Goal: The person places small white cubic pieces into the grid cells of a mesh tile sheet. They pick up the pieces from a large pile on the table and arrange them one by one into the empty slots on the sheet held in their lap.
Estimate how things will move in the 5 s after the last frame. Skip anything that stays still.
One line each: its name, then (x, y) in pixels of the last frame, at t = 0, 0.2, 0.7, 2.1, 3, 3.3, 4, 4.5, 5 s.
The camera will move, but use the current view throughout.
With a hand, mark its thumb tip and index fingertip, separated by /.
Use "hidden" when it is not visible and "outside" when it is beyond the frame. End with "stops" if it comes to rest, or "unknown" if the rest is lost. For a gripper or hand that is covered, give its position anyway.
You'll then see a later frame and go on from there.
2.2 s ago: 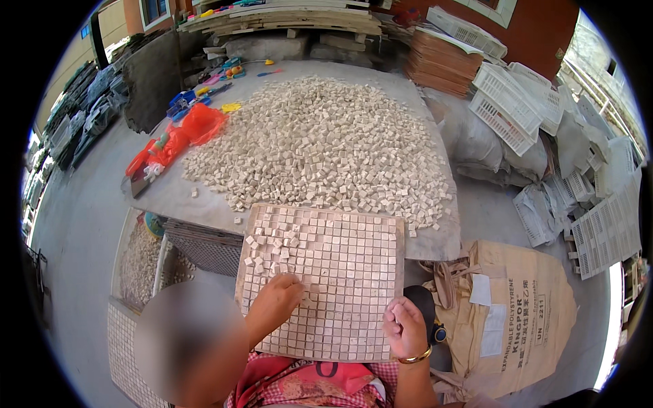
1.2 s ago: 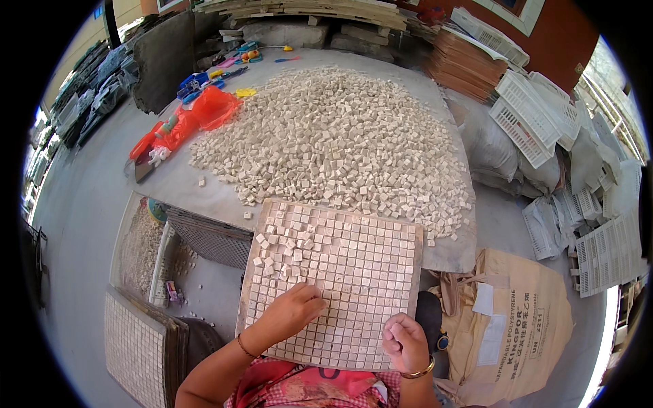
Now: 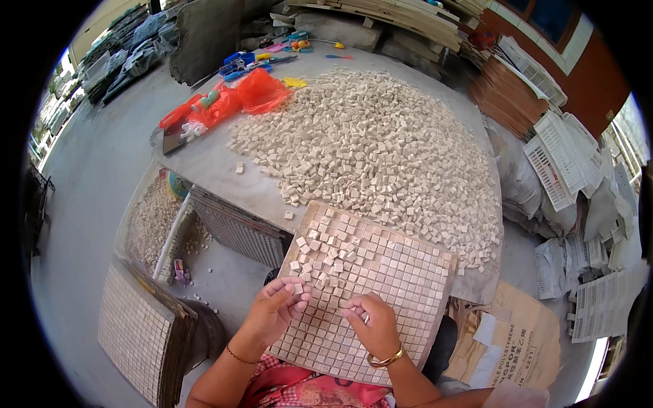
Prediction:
handful of small white tiles: (363, 317) (343, 305) (357, 309) (392, 277) (384, 284) (336, 290) (315, 320) (336, 312) (329, 314)
small white square tile: (298, 289) (285, 296) (293, 306) hidden hidden hidden hidden hidden hidden
small white square tile: hidden hidden hidden hidden hidden (306, 297) (290, 315) (292, 314) (296, 316)
left hand: (292, 286)/(303, 283) (277, 292)/(286, 289) (290, 304)/(295, 301) (335, 301)/(342, 290) (329, 298)/(337, 287) (303, 304)/(304, 295) (285, 316)/(292, 310) (286, 314)/(294, 308) (294, 314)/(305, 315)
right hand: (343, 315)/(351, 309) (336, 310)/(343, 303) (342, 312)/(351, 300) (378, 278)/(385, 267) (366, 282)/(371, 271) (329, 289)/(336, 286) (294, 322)/(293, 311) (336, 293)/(325, 299) (309, 312)/(311, 311)

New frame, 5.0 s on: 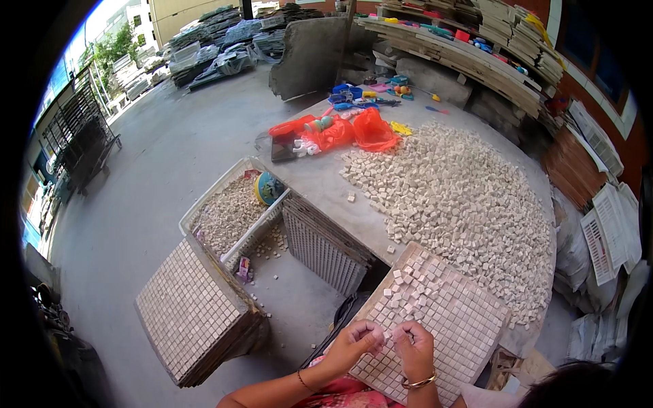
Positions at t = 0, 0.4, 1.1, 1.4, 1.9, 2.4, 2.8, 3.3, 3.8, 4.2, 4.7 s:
handful of small white tiles: (408, 337) (430, 337) (465, 335) (424, 324) (436, 328) (422, 324) (422, 326) (434, 329) (447, 331) (446, 333) (440, 322)
small white square tile: hidden hidden hidden hidden (392, 317) (378, 323) (374, 321) (364, 316) hidden hidden hidden
left hand: (376, 332)/(382, 335) (384, 332)/(396, 338) (298, 261)/(304, 259) (398, 314)/(405, 305) (391, 320)/(392, 311) (375, 327)/(376, 317) (370, 325)/(370, 317) (360, 320)/(361, 311) (385, 325)/(391, 316) (381, 325)/(389, 317) (389, 319)/(397, 311)
right hand: (392, 332)/(392, 332) (384, 342)/(386, 343) (452, 323)/(455, 321) (417, 326)/(425, 318) (429, 327)/(432, 319) (417, 323)/(420, 321) (416, 324)/(420, 322) (388, 323)/(393, 315) (432, 326)/(438, 323) (436, 333)/(438, 328) (436, 326)/(442, 315)

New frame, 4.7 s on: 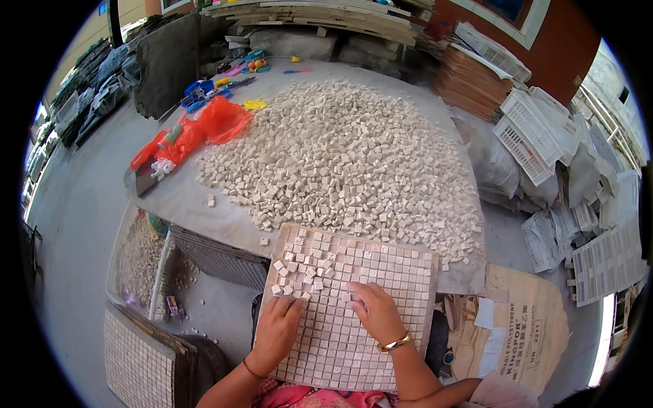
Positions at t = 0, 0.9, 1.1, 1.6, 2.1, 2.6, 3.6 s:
handful of small white tiles: (356, 297) (359, 281) (347, 284) (322, 290) (334, 290) (346, 291) (373, 293)
left hand: (298, 314)/(301, 304) (302, 312)/(303, 310) (297, 307)/(300, 303) (297, 301)/(304, 295) (301, 325)/(304, 308) (325, 323)/(314, 283) (318, 292)/(319, 283)
right hand: (353, 302)/(354, 289) (348, 278)/(350, 270) (322, 295)/(321, 282) (316, 292)/(318, 282) (325, 291)/(329, 282) (360, 285)/(363, 282) (362, 293)/(362, 284)

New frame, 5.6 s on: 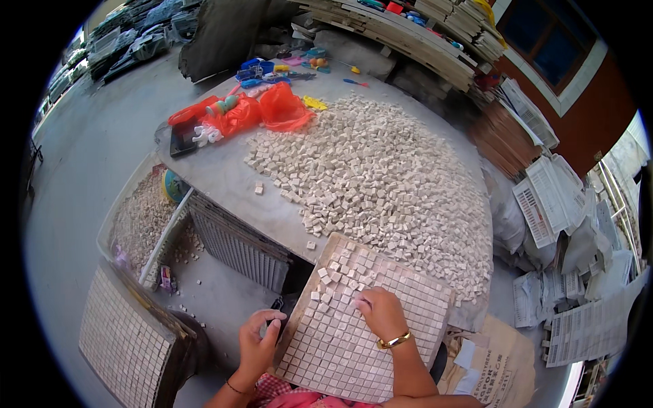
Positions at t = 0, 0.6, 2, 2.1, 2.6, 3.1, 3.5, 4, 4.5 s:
small white square tile: (279, 320) (306, 322) hidden hidden (283, 318) (311, 273) hidden hidden hidden
left hand: (277, 322)/(280, 318) (305, 324)/(306, 318) (290, 324)/(282, 314) (286, 323)/(280, 314) (284, 323)/(277, 316) (312, 280)/(307, 270) (341, 246)/(339, 242) (341, 248)/(341, 242) (304, 262)/(307, 256)
right hand: (357, 302)/(361, 302) (345, 299)/(347, 290) (358, 405)/(350, 398) outside/(359, 405) (327, 297)/(323, 288) (364, 261)/(365, 259) (365, 249)/(366, 249) (362, 242)/(363, 245) (353, 248)/(355, 247)

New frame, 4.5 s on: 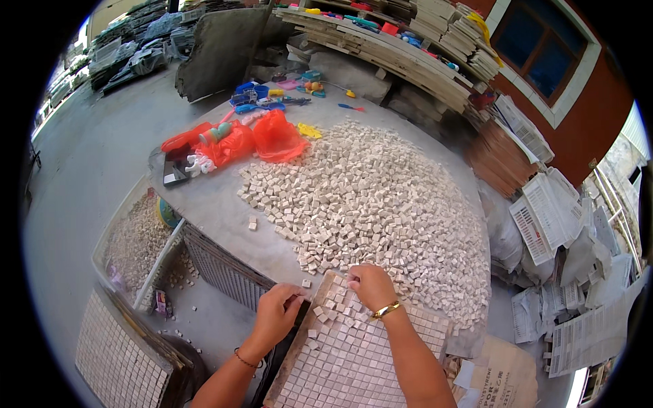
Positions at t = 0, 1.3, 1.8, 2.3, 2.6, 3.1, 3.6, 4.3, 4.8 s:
left hand: (301, 297)/(304, 292) (320, 314)/(319, 308) (320, 314)/(318, 308) (331, 299)/(329, 291) (332, 290)/(331, 283) (330, 299)/(331, 296) (318, 297)/(322, 290) (326, 293)/(324, 287) (333, 291)/(329, 286)
right hand: (351, 282)/(353, 281) (346, 293)/(347, 286) (345, 294)/(341, 287) (356, 290)/(356, 283) (357, 292)/(358, 286) (357, 298)/(360, 294) (359, 296)/(361, 289) (356, 292)/(358, 290) (337, 279)/(342, 274)

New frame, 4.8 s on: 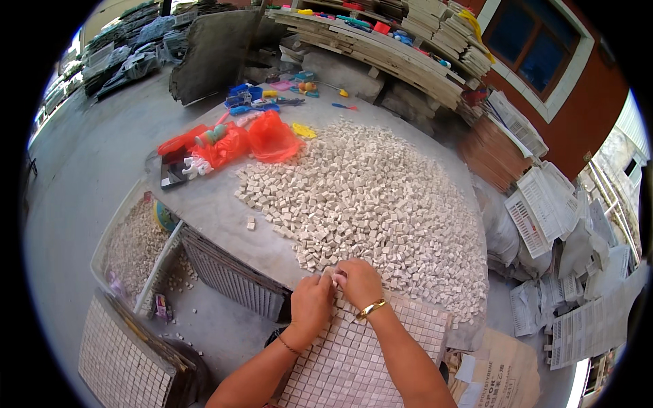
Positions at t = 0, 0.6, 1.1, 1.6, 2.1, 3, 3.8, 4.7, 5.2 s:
left hand: (332, 289)/(327, 284) (327, 285)/(321, 280) (330, 285)/(328, 278) (178, 244)/(174, 233) (330, 319)/(327, 311) (322, 311)/(321, 304) (317, 311)/(319, 307) (314, 338)/(316, 326) (314, 329)/(315, 321)
right hand: (335, 277)/(341, 272) (366, 295)/(366, 290) (363, 300)/(363, 297) (340, 308)/(342, 302) (342, 293)/(345, 283) (333, 300)/(337, 298) (339, 304)/(344, 300) (349, 308)/(349, 303) (350, 302)/(352, 294)

